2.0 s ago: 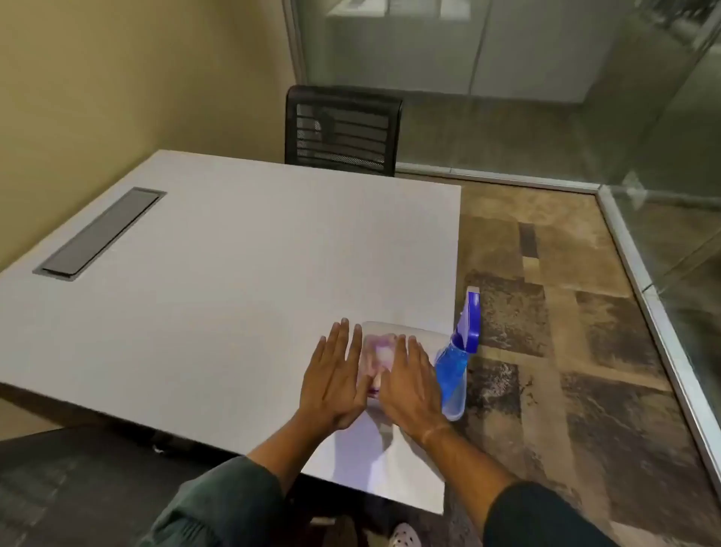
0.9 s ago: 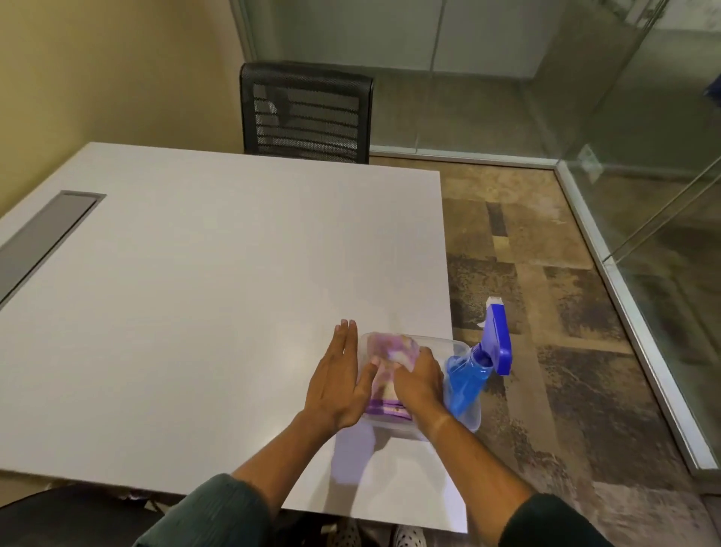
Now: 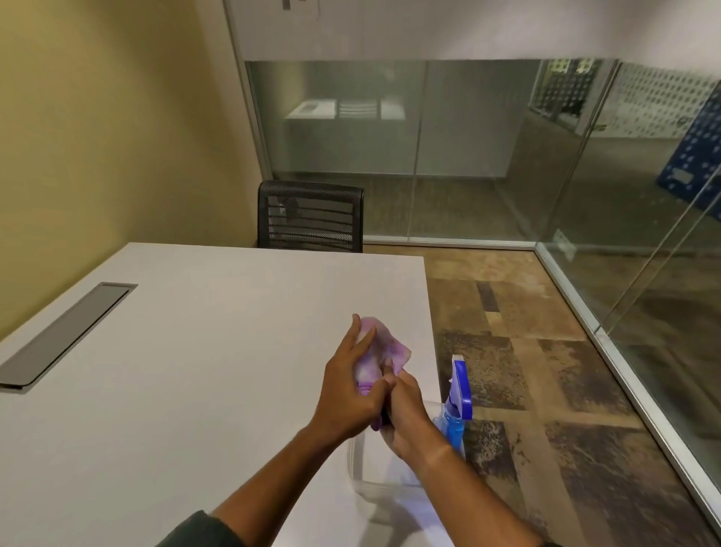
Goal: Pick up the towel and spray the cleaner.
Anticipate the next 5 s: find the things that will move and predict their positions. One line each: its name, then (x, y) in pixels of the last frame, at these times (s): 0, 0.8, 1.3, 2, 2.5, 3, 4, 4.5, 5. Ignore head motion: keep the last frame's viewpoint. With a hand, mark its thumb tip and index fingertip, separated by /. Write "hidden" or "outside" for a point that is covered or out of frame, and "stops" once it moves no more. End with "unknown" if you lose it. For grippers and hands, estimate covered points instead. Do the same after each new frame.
purple and white towel: (381, 359) (372, 369) (383, 378) (385, 373) (387, 340) (378, 277) (369, 273) (370, 274) (364, 315)
blue spray bottle: (454, 415) (454, 415) (450, 429) (451, 432) (468, 388) (483, 364) (477, 356) (470, 362) (439, 412)
left hand: (397, 374)/(379, 325) (366, 353)/(369, 330) (380, 380)/(383, 340) (383, 352)/(396, 363) (399, 340)/(380, 296) (375, 261)/(369, 224) (359, 265)/(356, 220) (356, 266)/(356, 222) (358, 305)/(351, 268)
right hand: (379, 369)/(367, 370) (448, 478)/(447, 480) (429, 415)/(452, 372) (439, 382)/(444, 379) (454, 346)/(445, 332) (458, 312)/(433, 296) (444, 299)/(427, 292) (442, 311)/(422, 301) (421, 370)/(418, 349)

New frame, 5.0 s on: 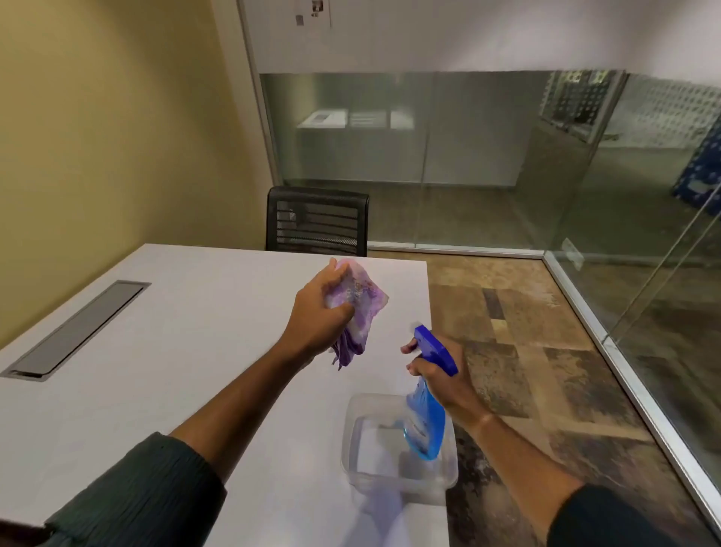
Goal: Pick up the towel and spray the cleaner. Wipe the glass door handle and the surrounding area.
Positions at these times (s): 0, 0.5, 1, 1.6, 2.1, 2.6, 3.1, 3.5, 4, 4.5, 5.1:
purple and white towel: (357, 308) (360, 320) (366, 325) (383, 317) (397, 339) (429, 343) (595, 373) outside outside outside hidden
blue spray bottle: (427, 401) (429, 424) (428, 425) (428, 429) (428, 429) (428, 429) (428, 429) hidden hidden hidden hidden
left hand: (351, 298)/(346, 264) (355, 312)/(347, 275) (365, 314)/(358, 284) (387, 306)/(387, 271) (423, 321)/(423, 276) (427, 334)/(438, 262) (557, 346)/(546, 274) outside outside outside outside
right hand: (411, 362)/(409, 343) (422, 387)/(426, 369) (420, 383)/(425, 371) (472, 363)/(500, 310) (401, 313)/(401, 253) (420, 336)/(423, 291) (620, 352)/(628, 328) outside outside unknown

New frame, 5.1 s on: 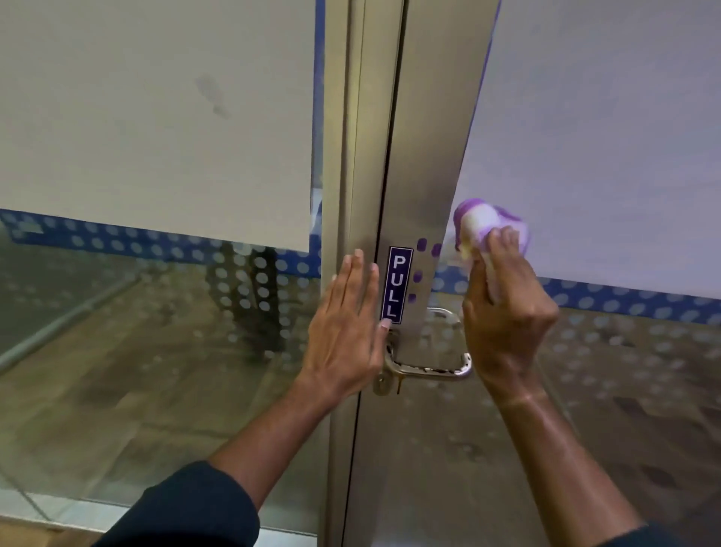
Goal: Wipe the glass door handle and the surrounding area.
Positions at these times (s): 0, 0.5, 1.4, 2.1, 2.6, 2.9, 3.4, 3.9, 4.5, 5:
purple and white towel: (488, 231) (460, 250) (456, 274) (443, 289) (492, 264) (516, 275) (487, 264) (467, 264) (460, 265) (459, 279)
left hand: (387, 319)/(368, 260) (384, 294)/(365, 243) stops
right hand: (482, 255)/(501, 233) (426, 275)/(432, 241) (452, 308)/(421, 271) (450, 305)/(430, 305) (522, 304)/(510, 269) (547, 288)/(546, 255) (474, 288)/(489, 252) (427, 278)/(443, 250) (434, 295)/(426, 250) (449, 313)/(415, 277)

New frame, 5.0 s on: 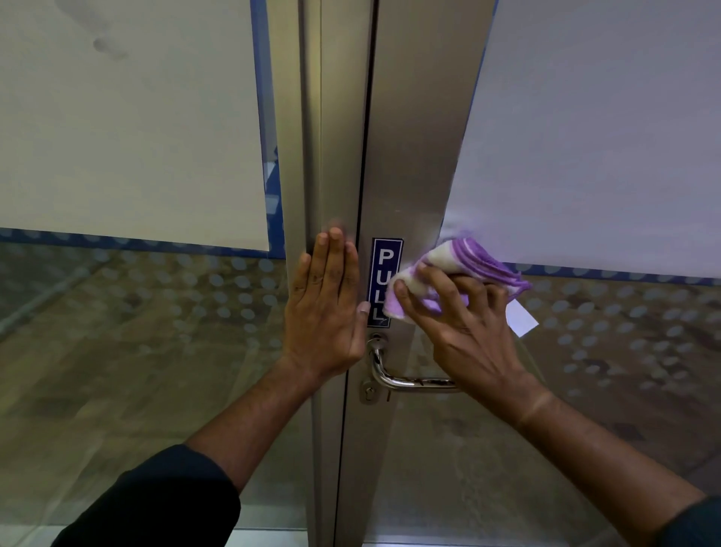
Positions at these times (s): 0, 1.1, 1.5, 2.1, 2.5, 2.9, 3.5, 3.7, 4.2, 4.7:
purple and white towel: (460, 274) (464, 266) (477, 293) (466, 286) (464, 296) (473, 304) (502, 296) (509, 327) (514, 365) (452, 333)
left hand: (364, 300)/(343, 235) (367, 301)/(346, 235) (366, 301)/(345, 234) (365, 302)/(346, 234) (366, 301)/(345, 234) (366, 302)/(345, 235) (366, 301)/(345, 235) (366, 302)/(345, 236) (365, 316)/(345, 256) (358, 333)/(343, 281)
right hand: (449, 315)/(406, 274) (440, 294)/(410, 268) (455, 323)/(424, 304) (456, 299)/(450, 269) (438, 315)/(410, 295) (435, 340)/(420, 326) (510, 315)/(496, 285) (552, 315)/(533, 306) (583, 292)/(537, 321) (456, 336)/(451, 308)

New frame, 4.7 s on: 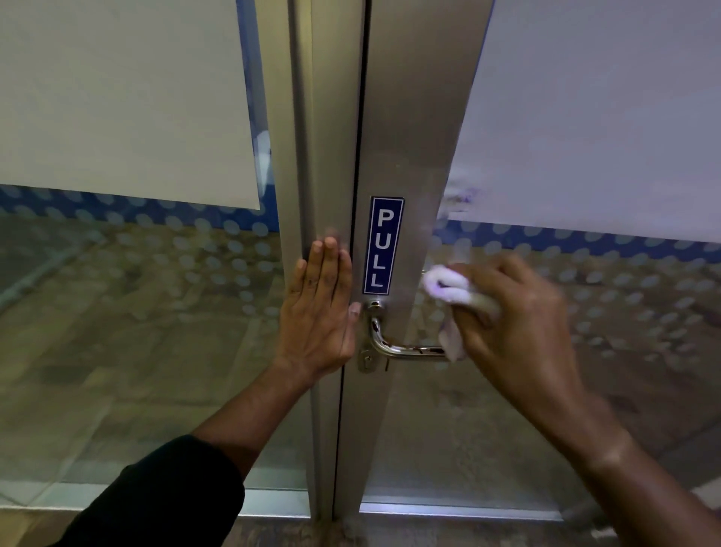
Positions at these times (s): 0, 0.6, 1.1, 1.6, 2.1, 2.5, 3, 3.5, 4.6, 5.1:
purple and white towel: (454, 298) (360, 305) (403, 289) (366, 320) (456, 343) (438, 340) (451, 336) (456, 340) (487, 302) (437, 315)
left hand: (355, 300)/(339, 244) (353, 305)/(340, 246) (345, 304)/(340, 245) (352, 307)/(339, 253) (347, 311)/(341, 257) stops
right hand: (458, 301)/(453, 272) (363, 306)/(362, 300) (405, 286)/(409, 288) (374, 311)/(368, 312) (356, 327)/(352, 330) (393, 356)/(378, 335) (451, 370)/(406, 340) (496, 378)/(441, 348) (504, 334)/(492, 282) (382, 331)/(377, 329)

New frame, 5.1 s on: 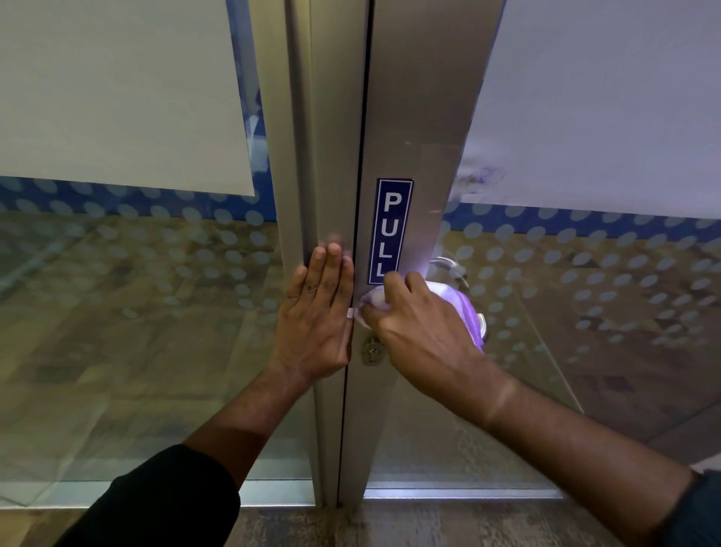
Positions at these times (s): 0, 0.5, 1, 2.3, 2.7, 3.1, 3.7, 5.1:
purple and white towel: (448, 306) (478, 316) (509, 362) (396, 339) (395, 335) (400, 340) (400, 344) (430, 425)
left hand: (352, 303)/(344, 250) (351, 305)/(343, 249) (350, 308)/(343, 250) (360, 352)/(341, 310) (359, 352)/(344, 322) stops
right hand: (390, 324)/(384, 321) (409, 319)/(396, 307) (521, 373)/(524, 327) (397, 346)/(404, 328) (388, 357)/(398, 327) (394, 362)/(405, 337) (398, 359)/(408, 338) (447, 416)/(438, 401)

